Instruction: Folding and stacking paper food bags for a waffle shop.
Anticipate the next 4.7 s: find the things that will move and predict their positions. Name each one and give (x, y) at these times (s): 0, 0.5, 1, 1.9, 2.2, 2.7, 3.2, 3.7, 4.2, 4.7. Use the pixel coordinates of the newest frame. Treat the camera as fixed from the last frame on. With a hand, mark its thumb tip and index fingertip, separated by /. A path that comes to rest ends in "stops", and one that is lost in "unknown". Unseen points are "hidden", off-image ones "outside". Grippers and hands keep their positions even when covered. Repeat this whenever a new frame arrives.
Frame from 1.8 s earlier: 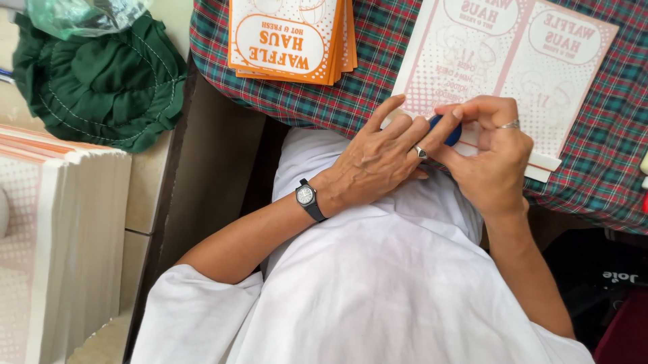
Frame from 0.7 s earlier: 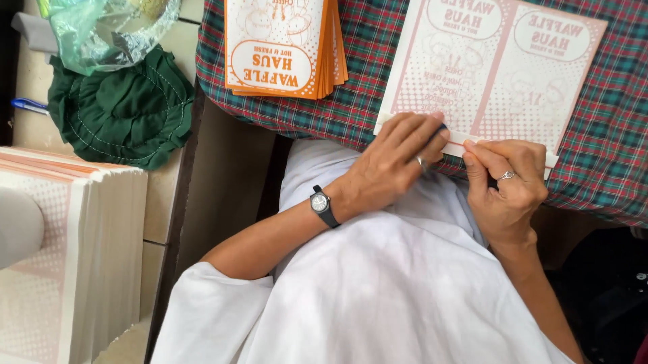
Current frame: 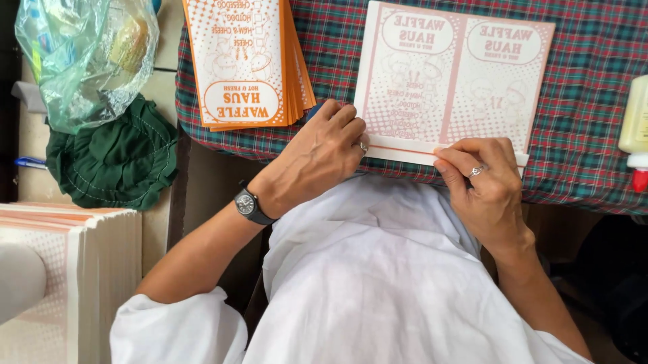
printed paper waffle bag: (452, 89) (464, 72) (449, 67) stops
left hand: (356, 129)/(340, 157) (379, 141)/(387, 134) (419, 127)/(417, 135) (476, 150)/(462, 151) (470, 143)/(462, 141) (471, 142)/(455, 139) (469, 142)/(460, 135) (453, 144)/(451, 130) (391, 128)/(371, 123) (384, 124)/(358, 131)
right hand: (437, 156)/(439, 151) (448, 127)/(446, 135) (517, 109)/(506, 112) (489, 152)/(497, 153) (502, 149)/(513, 148) (497, 145)/(510, 146) (497, 143)/(522, 141) (499, 164)/(489, 160) (460, 171)/(461, 148) (457, 170)/(458, 147)

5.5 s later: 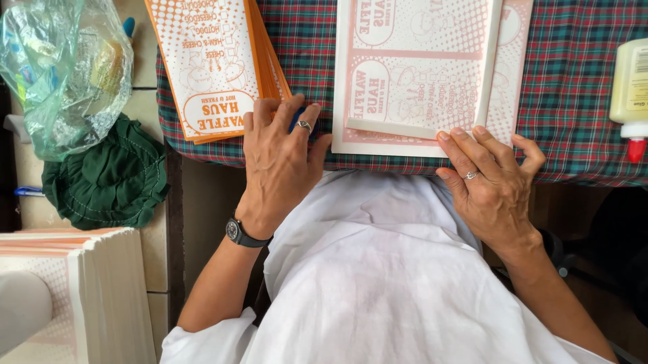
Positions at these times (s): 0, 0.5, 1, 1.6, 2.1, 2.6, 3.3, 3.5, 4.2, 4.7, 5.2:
blue round cap: (297, 118) hidden hidden hidden hidden hidden (519, 141) (466, 148) (554, 119) stops
printed paper waffle bag: (420, 56) (418, 60) (417, 61) (417, 61) (420, 63) (417, 59) (419, 60) (419, 60) (399, 77) (401, 122) (371, 164)
left hand: (326, 131)/(320, 108) (396, 148)/(409, 125) (382, 148)/(388, 126) (367, 141)/(375, 120) (418, 147)/(424, 136) (438, 155)/(452, 132) (407, 169)/(400, 134) (407, 170)/(401, 136) (437, 168)/(436, 172) (441, 182)/(461, 185) (444, 153)/(454, 139)
right hand: (439, 168)/(441, 137) (438, 168)/(440, 139) (438, 168)/(440, 139) (454, 171)/(484, 128) (453, 172)/(477, 130) (448, 171)/(466, 126) (501, 139)/(520, 139) (463, 150)/(479, 143) (531, 128)/(535, 120) (480, 144)/(487, 132) (453, 172)/(457, 158)

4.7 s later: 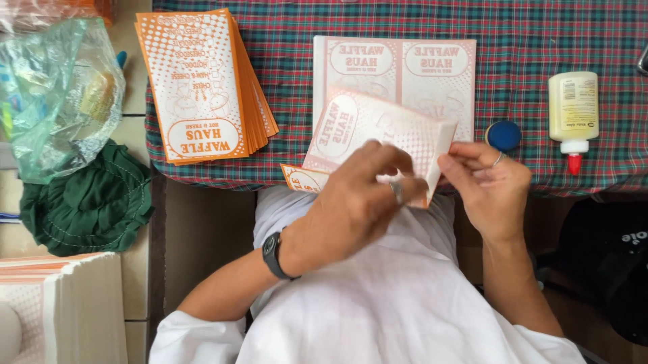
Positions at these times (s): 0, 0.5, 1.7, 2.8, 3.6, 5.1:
blue round cap: (503, 135) (503, 135) (503, 135) (503, 135) (503, 135) (427, 143)
printed paper waffle bag: (373, 140) (348, 177) (376, 187) (415, 67) (388, 100) (390, 98)
left hand: (408, 188)/(425, 190) (410, 163)/(418, 151) (406, 159)/(402, 152) (386, 134)/(393, 126) (368, 163)/(359, 168) (359, 157)/(391, 162)
right hand: (443, 158)/(449, 148) (422, 184)/(424, 171) (437, 198)/(445, 193) (467, 131)/(465, 132) (422, 154)/(415, 159) (407, 142)/(422, 136)

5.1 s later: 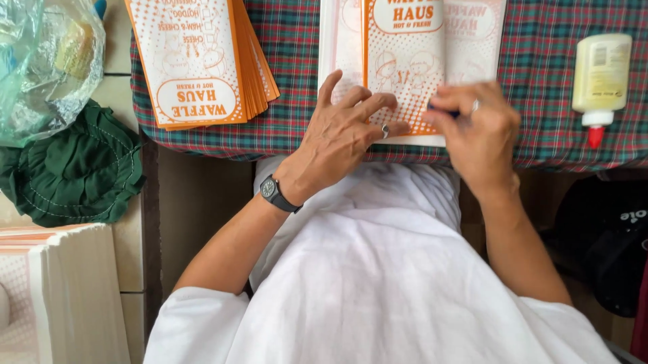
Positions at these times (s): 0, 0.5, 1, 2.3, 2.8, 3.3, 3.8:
blue round cap: (443, 109) outside (463, 108) outside outside (434, 116) (539, 82)
printed paper waffle bag: (404, 59) (403, 65) (397, 55) (399, 72) (383, 68) (393, 59) (365, 72)
left hand: (367, 126)/(402, 131) (369, 124)/(395, 111) (369, 113)/(387, 88) (380, 109)/(392, 102) (366, 112)/(372, 113) (376, 143)/(373, 114) (364, 127)/(355, 133)
right hand: (419, 110)/(437, 102) (418, 4)/outside (445, 112)/(455, 107) outside outside (417, 112)/(425, 106) (523, 95)/(515, 79)

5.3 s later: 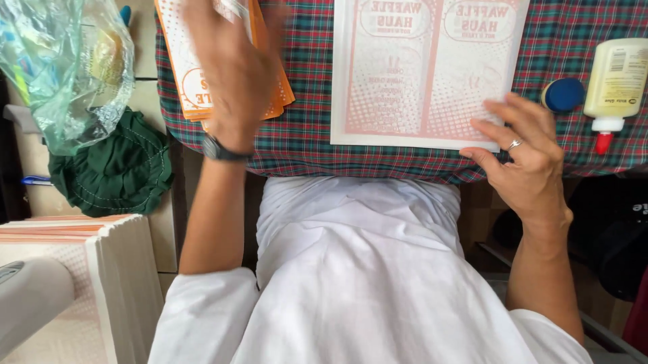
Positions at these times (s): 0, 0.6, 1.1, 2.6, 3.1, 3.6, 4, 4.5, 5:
thin stack of unfolded printed sheets: (429, 66) (429, 67) (426, 70) (398, 110) (220, 112) (71, 113) (10, 256) (61, 273) (45, 291)
white plastic bottle: (28, 301) (28, 301) (28, 301) (28, 301) (28, 301) outside outside outside (49, 337)
right hand: (464, 144)/(481, 120) (479, 106)/(509, 88) (473, 115)/(502, 86) unknown

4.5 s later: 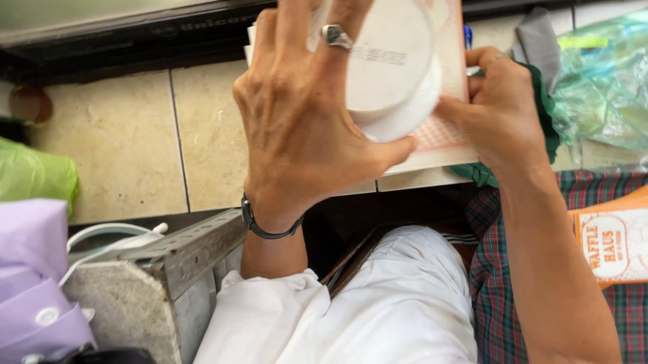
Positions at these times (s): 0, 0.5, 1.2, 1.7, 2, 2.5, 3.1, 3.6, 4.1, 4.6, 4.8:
thin stack of unfolded printed sheets: (415, 111) (376, 79) stops
stack of folded orange bags: (614, 241) (614, 241) outside outside outside outside outside stops
white plastic bottle: (385, 69) (300, 77) stops
left hand: (412, 128)/outside (280, 210)/(325, 159) (635, 236)/(637, 189) outside outside outside outside outside outside outside outside
right hand: (429, 100)/(449, 72) (562, 154)/(621, 126) (636, 260)/(647, 276) outside outside outside outside outside outside outside outside

